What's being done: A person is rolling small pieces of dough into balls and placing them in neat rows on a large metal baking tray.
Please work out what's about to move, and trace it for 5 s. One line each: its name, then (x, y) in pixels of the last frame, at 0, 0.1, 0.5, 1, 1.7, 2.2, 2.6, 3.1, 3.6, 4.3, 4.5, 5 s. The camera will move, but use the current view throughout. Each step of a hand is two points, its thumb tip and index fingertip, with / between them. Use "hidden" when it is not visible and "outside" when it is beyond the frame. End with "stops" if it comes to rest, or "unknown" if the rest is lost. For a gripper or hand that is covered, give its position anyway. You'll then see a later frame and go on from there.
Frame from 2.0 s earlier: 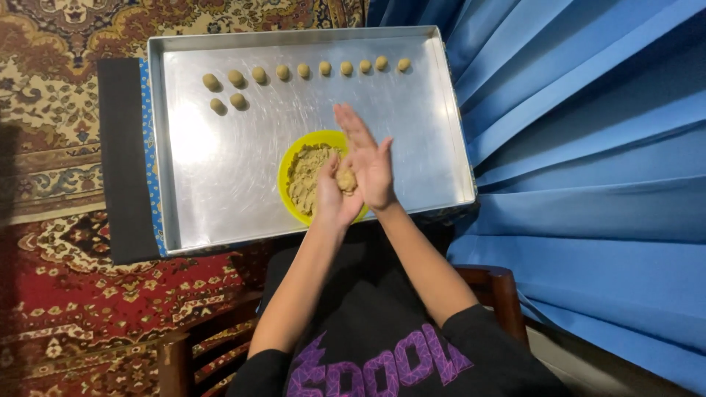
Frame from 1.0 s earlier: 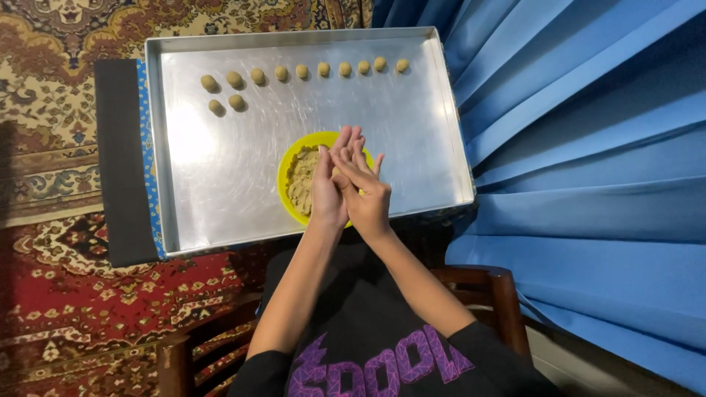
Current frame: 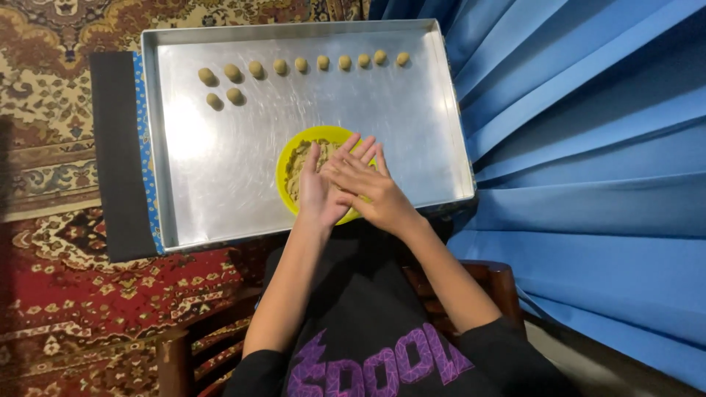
tan dough ball: (340, 183) (345, 181) (348, 181) (349, 184) (347, 178) (344, 182) (343, 184) (343, 178) (343, 184) (357, 187) (351, 188) (348, 192)
left hand: (314, 143)/(361, 135) (317, 143)/(363, 142) (337, 146)/(372, 141) (333, 150)/(373, 143) (322, 151)/(350, 130) (324, 164)/(332, 132) (319, 149)/(369, 149) (313, 143)/(355, 127) (316, 154)/(357, 135) (337, 150)/(379, 133) (330, 151)/(365, 132) (319, 150)/(367, 140)
right hand: (335, 199)/(327, 173) (341, 187)/(335, 168) (345, 186)/(341, 157) (348, 191)/(344, 156) (346, 189)/(344, 157) (353, 186)/(348, 145) (341, 197)/(331, 171) (344, 197)/(348, 160) (352, 207)/(348, 169) (351, 192)/(352, 172) (357, 192)/(355, 168) (349, 208)/(347, 181)

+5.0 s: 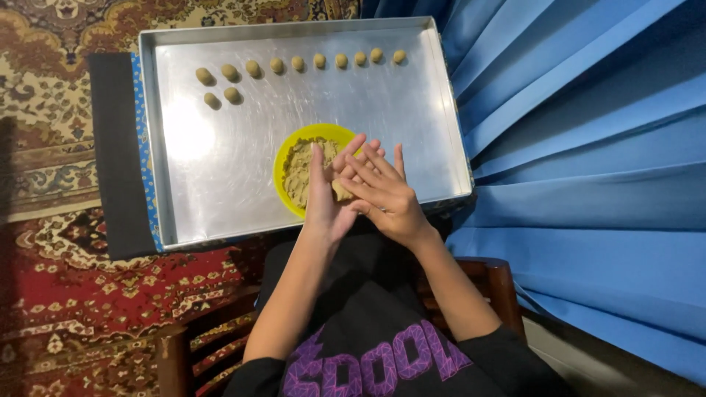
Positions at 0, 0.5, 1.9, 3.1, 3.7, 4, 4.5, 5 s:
left hand: (314, 148)/(362, 137) (315, 149)/(359, 138) (310, 147)/(362, 135) (317, 154)/(353, 153) (321, 155)/(355, 137) (323, 156)/(359, 149) (311, 154)/(372, 139) (313, 157)/(356, 130)
right hand: (344, 205)/(342, 179) (346, 194)/(368, 141) (341, 205)/(337, 182) (383, 193)/(370, 205) (335, 202)/(336, 181) (337, 199)/(334, 188) (338, 214)/(336, 192) (342, 221)/(350, 181)

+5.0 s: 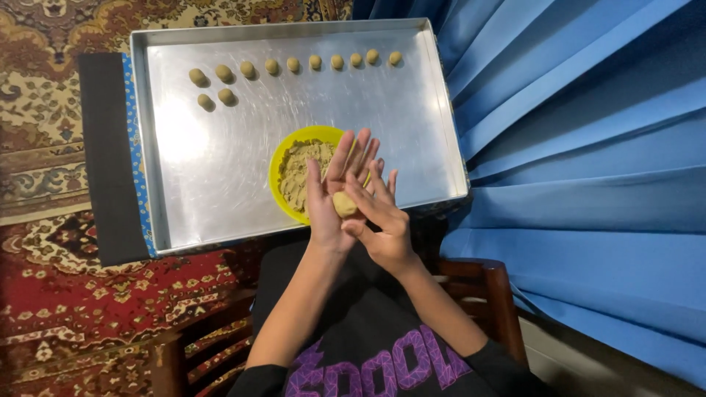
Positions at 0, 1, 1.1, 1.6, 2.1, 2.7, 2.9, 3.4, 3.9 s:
tan dough ball: (344, 203) (358, 201) hidden hidden hidden hidden hidden hidden (340, 187)
left hand: (310, 161)/(354, 132) (331, 158)/(371, 136) (330, 167)/(368, 139) (348, 149)/(393, 154) (315, 140)/(365, 140) (321, 188)/(313, 137) (317, 143)/(364, 144) (337, 145)/(383, 151) (329, 136)/(357, 141)
right hand: (340, 225)/(347, 184) (370, 194)/(359, 129) (358, 190)/(351, 124) (312, 204)/(308, 143) (314, 249)/(284, 196) (324, 211)/(301, 149) (321, 187)/(311, 129) (304, 232)/(276, 173) (335, 169)/(324, 108)

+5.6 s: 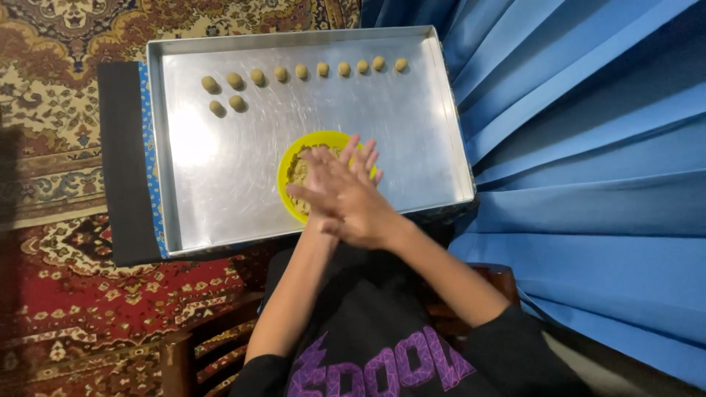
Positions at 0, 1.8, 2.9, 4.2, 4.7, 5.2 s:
tan dough ball: hidden hidden (345, 185) (342, 194) (351, 168) (316, 145)
left hand: (307, 153)/(355, 135) (331, 158)/(363, 142) (337, 145)/(368, 142) (328, 148)/(368, 142) (324, 155)/(346, 132) (327, 155)/(318, 138)
right hand: (314, 234)/(287, 189) (318, 232)/(298, 185) (383, 154)/(362, 101) (361, 180)/(351, 125) (348, 181)/(351, 158) (361, 158)/(347, 159)

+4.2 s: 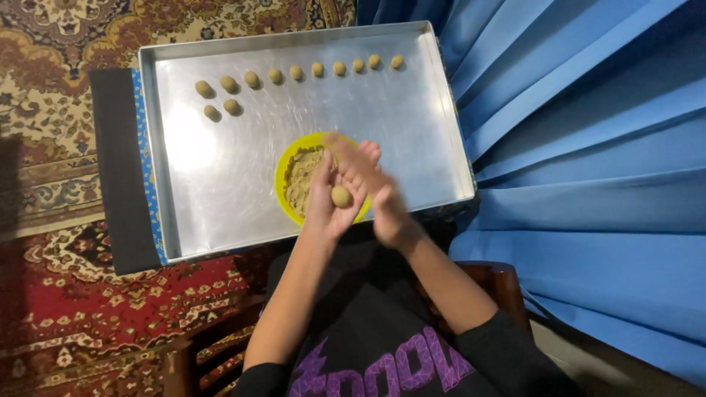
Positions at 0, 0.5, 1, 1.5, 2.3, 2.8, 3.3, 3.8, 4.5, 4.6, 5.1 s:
tan dough ball: (341, 196) (349, 169) (313, 146) (291, 127) (256, 97) stops
crumbly lump of dough: hidden hidden hidden hidden hidden hidden (347, 175) (342, 159) (342, 160) (341, 160) (331, 162)
left hand: (326, 150)/(366, 142) (321, 158)/(343, 132) (325, 155)/(315, 138) (249, 93)/(253, 92) (306, 129)/(296, 112) (310, 131)/(298, 116) (302, 135)/(299, 123) (346, 156)/(341, 146) (338, 153)/(337, 148) stops
right hand: (358, 184)/(347, 127) (346, 183)/(349, 159) (360, 158)/(345, 159) (365, 160)/(355, 161) (334, 216)/(333, 165) (337, 211)/(342, 188) (340, 186)/(345, 169) (339, 164)/(339, 152) (338, 163)/(337, 151) (340, 164)/(341, 151) (343, 168)/(342, 143)

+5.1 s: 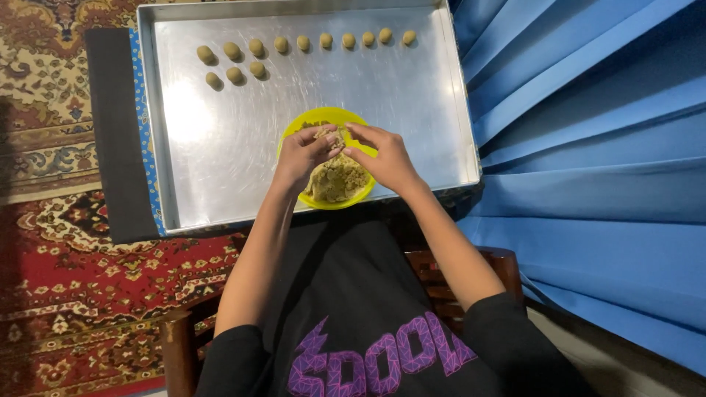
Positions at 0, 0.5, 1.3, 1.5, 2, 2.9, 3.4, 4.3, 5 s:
crumbly lump of dough: (334, 141) (333, 148) (334, 155) (330, 156) (332, 152) hidden hidden (325, 164) (332, 163)
left hand: (337, 133)/(336, 125) (334, 125)/(348, 129) (341, 132)/(351, 138) (341, 134)/(345, 143) (322, 131)/(343, 137) (347, 147)/(361, 146) (346, 150)/(358, 159) (311, 142)/(328, 132) (325, 137)/(345, 152)
right hand: (346, 148)/(346, 121) (345, 145)/(342, 135) (341, 146)/(340, 143) (353, 142)/(348, 137) (340, 155)/(340, 126) (366, 123)/(332, 126) (381, 123)/(341, 116) (350, 143)/(350, 115) (329, 178)/(321, 165)

